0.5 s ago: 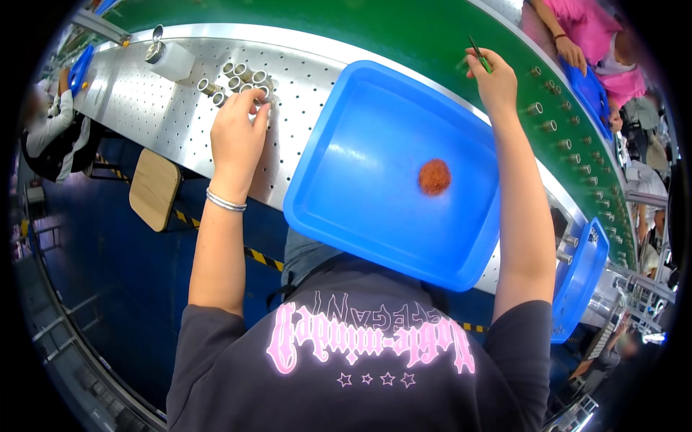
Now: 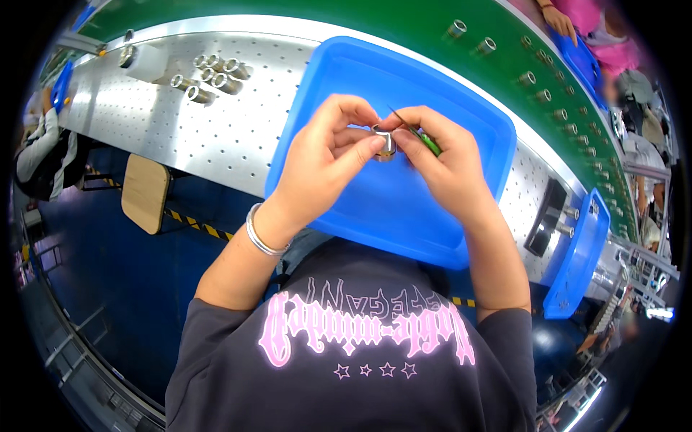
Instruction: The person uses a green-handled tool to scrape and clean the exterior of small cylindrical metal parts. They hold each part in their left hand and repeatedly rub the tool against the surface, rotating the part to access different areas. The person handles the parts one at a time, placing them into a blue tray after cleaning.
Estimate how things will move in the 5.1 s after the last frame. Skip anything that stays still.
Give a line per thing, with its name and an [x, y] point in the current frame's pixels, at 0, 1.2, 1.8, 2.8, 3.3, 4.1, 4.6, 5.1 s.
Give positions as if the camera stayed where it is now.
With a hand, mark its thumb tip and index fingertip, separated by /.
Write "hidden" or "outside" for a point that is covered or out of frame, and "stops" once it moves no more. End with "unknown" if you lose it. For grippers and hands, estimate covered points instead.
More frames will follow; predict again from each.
green-handled snips: [419, 135] [438, 175] [466, 146] [476, 168] [473, 165] [460, 160] [473, 145] [430, 157]
small cylindrical metal part: [384, 144] [402, 155] [394, 146] [401, 142] [419, 176] [406, 152] [408, 154] [391, 134]
left hand: [376, 137]/[377, 119] [403, 172]/[406, 128] [396, 159]/[395, 123] [399, 157]/[395, 108] [409, 190]/[415, 130] [396, 161]/[405, 129] [402, 167]/[405, 129] [387, 147]/[386, 113]
right hand: [395, 139]/[391, 124] [413, 169]/[417, 153] [435, 155]/[428, 149] [447, 170]/[446, 158] [445, 170]/[446, 162] [434, 163]/[442, 155] [439, 147]/[444, 137] [420, 159]/[423, 145]

